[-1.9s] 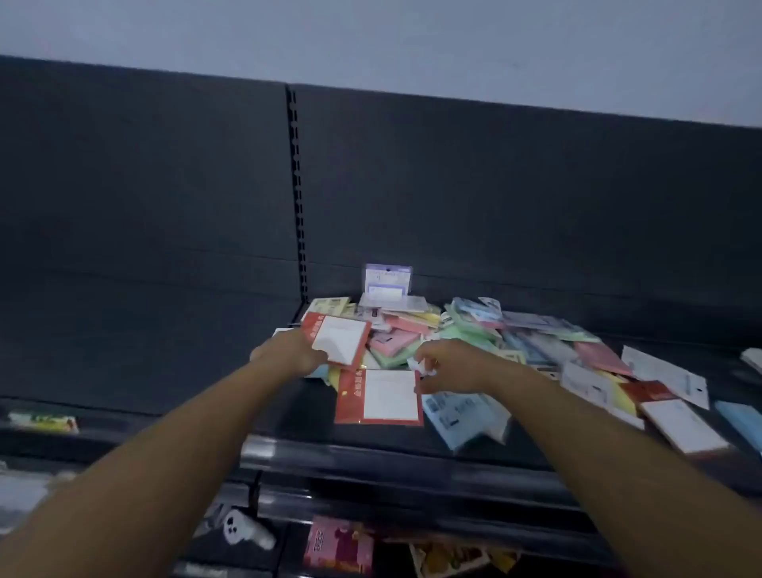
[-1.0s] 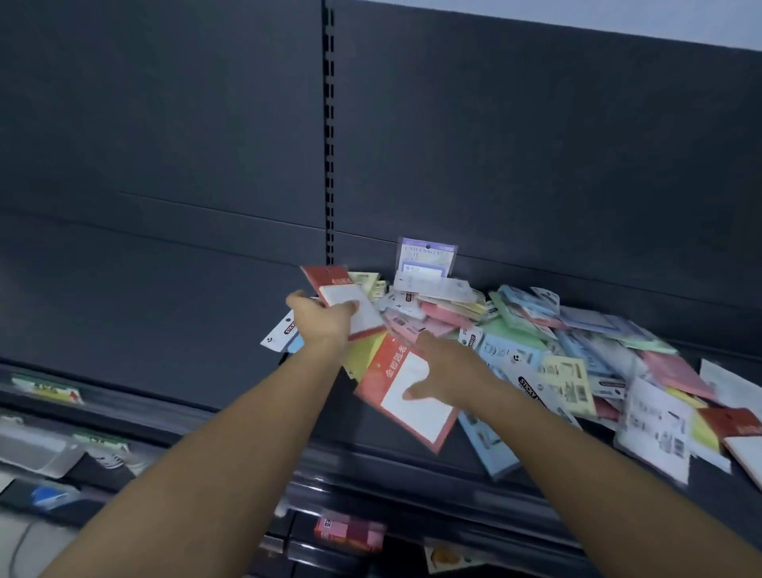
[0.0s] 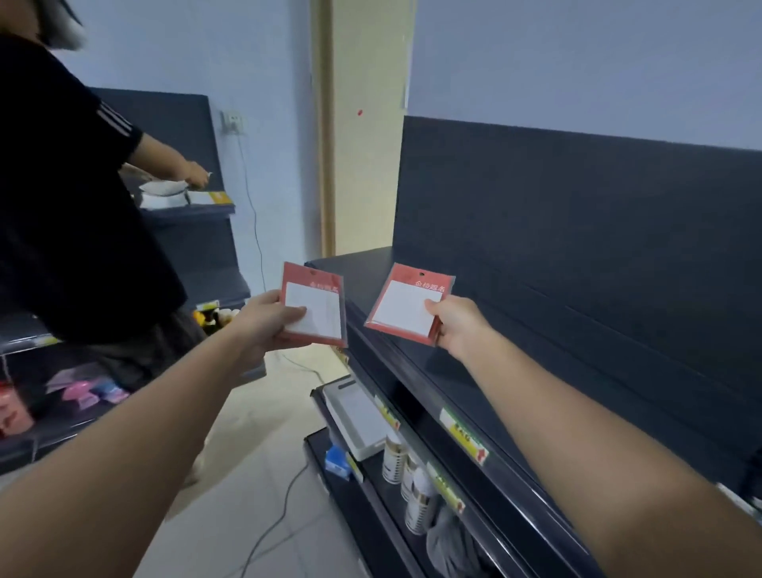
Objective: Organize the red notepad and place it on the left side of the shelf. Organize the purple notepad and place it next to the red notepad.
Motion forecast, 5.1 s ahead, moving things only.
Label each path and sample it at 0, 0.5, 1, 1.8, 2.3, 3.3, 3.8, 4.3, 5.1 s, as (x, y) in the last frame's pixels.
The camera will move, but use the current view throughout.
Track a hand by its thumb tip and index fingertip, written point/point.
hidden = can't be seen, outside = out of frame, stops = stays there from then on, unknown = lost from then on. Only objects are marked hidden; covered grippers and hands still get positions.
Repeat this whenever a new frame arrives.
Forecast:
red notepad pack: (313, 306) (334, 269) (370, 253) (382, 257) (385, 257) hidden hidden hidden hidden
red notepad pack: (410, 304) (400, 269) (400, 252) (385, 255) (388, 255) hidden hidden hidden hidden
left hand: (302, 311)/(303, 301) (322, 274)/(325, 267) (359, 254)/(361, 250) (374, 243)/(374, 249) (379, 243)/(380, 249) (672, 526)/(661, 529) outside outside outside
right hand: (425, 304)/(422, 296) (410, 268)/(408, 263) (406, 252)/(406, 252) (387, 253)/(394, 258) (399, 255)/(407, 260) outside outside outside outside

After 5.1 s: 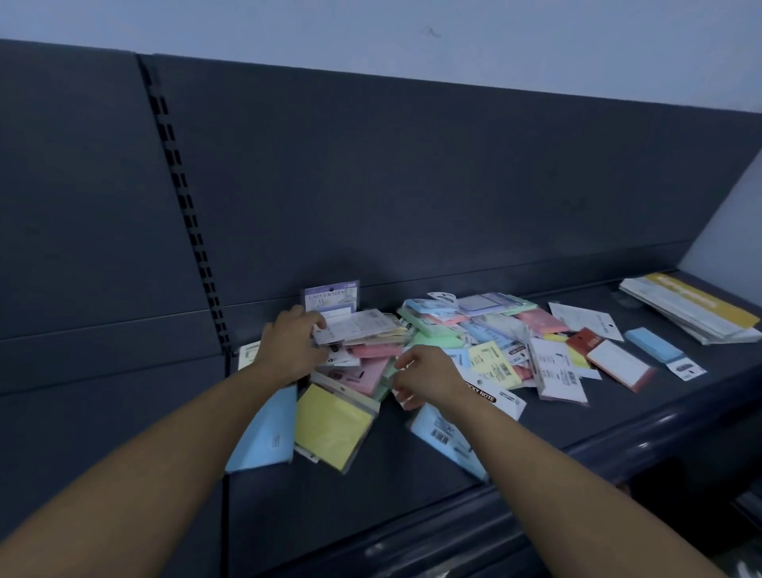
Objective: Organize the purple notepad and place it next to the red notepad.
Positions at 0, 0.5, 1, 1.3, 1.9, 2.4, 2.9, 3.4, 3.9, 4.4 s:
purple notepad pack: (331, 300) (331, 300) (335, 300) (348, 278) (429, 279) (377, 284) outside hidden outside outside
purple notepad pack: (486, 304) (486, 304) (486, 304) (486, 304) (479, 305) (477, 265) (35, 364) outside outside outside
left hand: (327, 346)/(323, 327) (310, 321)/(299, 329) (314, 310)/(309, 314) (328, 274)/(325, 276) (406, 259)/(411, 266) (352, 274)/(354, 273) outside unknown
right hand: (400, 382)/(397, 371) (376, 303)/(373, 294) (360, 306)/(363, 297) (379, 291)/(380, 280) (484, 302)/(497, 308) (478, 266)/(486, 271) (66, 356)/(59, 358) outside outside outside

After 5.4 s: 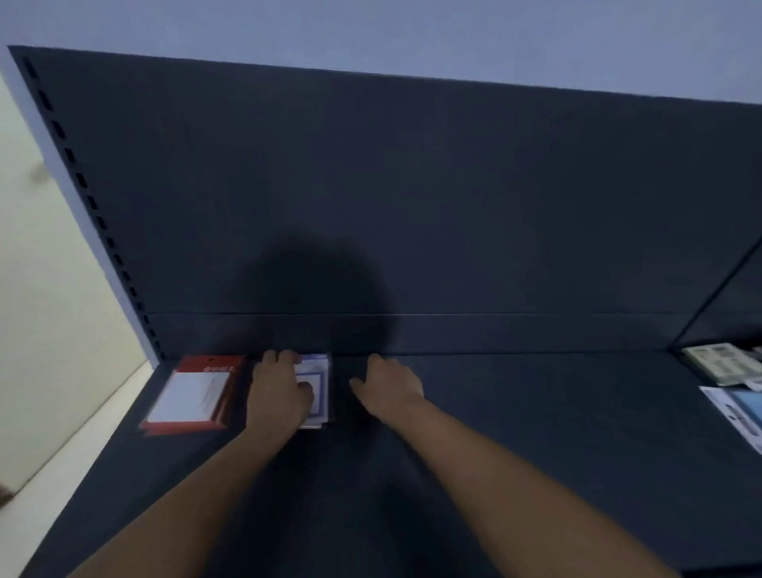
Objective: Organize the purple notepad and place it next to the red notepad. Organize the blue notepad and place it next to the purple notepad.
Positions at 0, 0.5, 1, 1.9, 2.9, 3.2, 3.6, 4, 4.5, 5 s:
blue notepad pack: outside outside outside outside outside outside outside (677, 538) (476, 505) (404, 410)
blue notepad pack: outside outside outside outside outside outside outside outside (543, 490) (437, 387)
left hand: (296, 382)/(294, 359) (755, 443)/(750, 426) outside outside outside outside outside (690, 533)/(688, 529) (471, 507)/(468, 494) (399, 404)/(400, 380)
right hand: (355, 373)/(371, 369) outside outside outside outside outside outside outside (554, 470)/(542, 464) (440, 379)/(430, 372)

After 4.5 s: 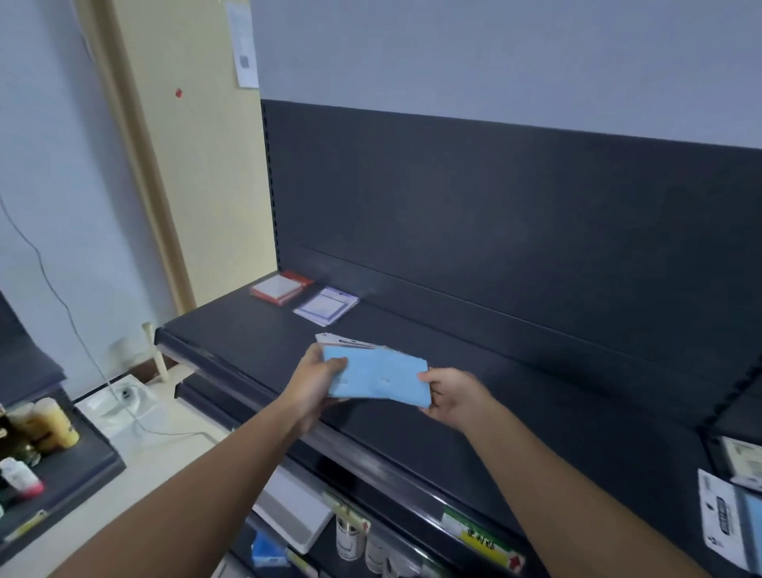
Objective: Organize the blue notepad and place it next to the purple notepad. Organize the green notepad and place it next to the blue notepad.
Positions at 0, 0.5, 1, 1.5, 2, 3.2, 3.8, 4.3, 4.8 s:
blue notepad pack: (355, 372) (373, 331) (371, 330) hidden hidden hidden hidden hidden hidden
blue notepad pack: (391, 375) (392, 330) (394, 335) (389, 333) (384, 330) stops
left hand: (343, 359)/(345, 352) (367, 327)/(376, 314) (376, 318)/(374, 316) (371, 313)/(374, 303) (578, 429)/(591, 421) outside outside outside outside
right hand: (417, 382)/(412, 376) (406, 328)/(400, 319) (397, 326)/(408, 327) (398, 325)/(411, 326) (654, 500)/(652, 493) outside outside outside outside

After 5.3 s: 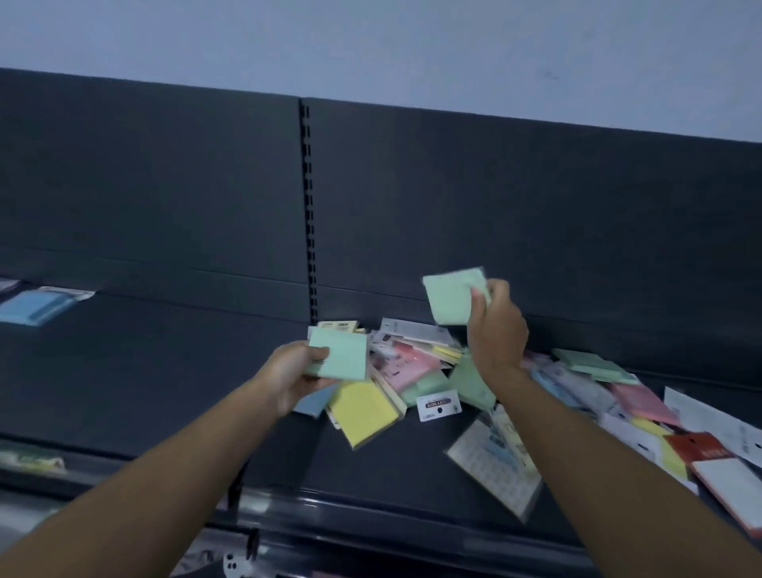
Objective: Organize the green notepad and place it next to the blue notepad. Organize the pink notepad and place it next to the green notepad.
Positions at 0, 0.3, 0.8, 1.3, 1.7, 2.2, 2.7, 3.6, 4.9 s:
green notepad pack: (338, 354) (202, 335) outside (22, 339) (87, 306) (118, 313) stops
green notepad pack: (456, 296) (292, 282) (69, 345) (121, 319) (146, 320) (155, 323) hidden hidden hidden
left hand: (327, 354)/(331, 347) (182, 338)/(190, 327) outside outside/(6, 331) (70, 309)/(74, 298) (99, 308)/(98, 310) (141, 300)/(156, 279) (444, 464)/(459, 445) (402, 369)/(411, 361)
right hand: (483, 284)/(486, 288) (300, 280)/(300, 289) (48, 343)/(59, 341) (111, 322)/(116, 313) (128, 317)/(129, 316) (142, 309)/(146, 306) (177, 316)/(181, 311) outside/(538, 574) (510, 362)/(500, 347)

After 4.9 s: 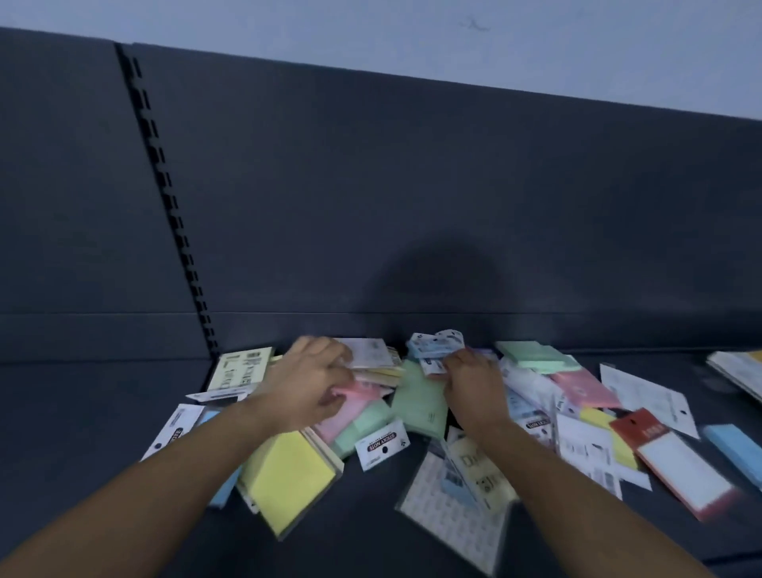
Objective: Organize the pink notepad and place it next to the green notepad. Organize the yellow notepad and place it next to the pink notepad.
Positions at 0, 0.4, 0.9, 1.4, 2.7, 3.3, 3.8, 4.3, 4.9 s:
pink notepad pack: (348, 399) (362, 367) (183, 378) outside (4, 414) (20, 419) (11, 419) stops
pink notepad pack: hidden (429, 337) (303, 350) outside (76, 379) (52, 387) (37, 383) stops
yellow notepad pack: (289, 477) (289, 477) (289, 477) (289, 477) (289, 477) (289, 477) (289, 477) (287, 466) (303, 450)
left hand: (335, 410)/(345, 397) (349, 353)/(350, 348) (125, 387)/(132, 397) outside outside outside (145, 419)/(164, 382) (222, 400)/(225, 368) (287, 419)/(275, 423)
right hand: (457, 373)/(444, 354) (456, 336)/(452, 338) (323, 340)/(336, 327) outside (53, 370)/(58, 366) (26, 371)/(57, 363) (220, 460)/(235, 443) (270, 506)/(330, 446) (331, 453)/(342, 428)

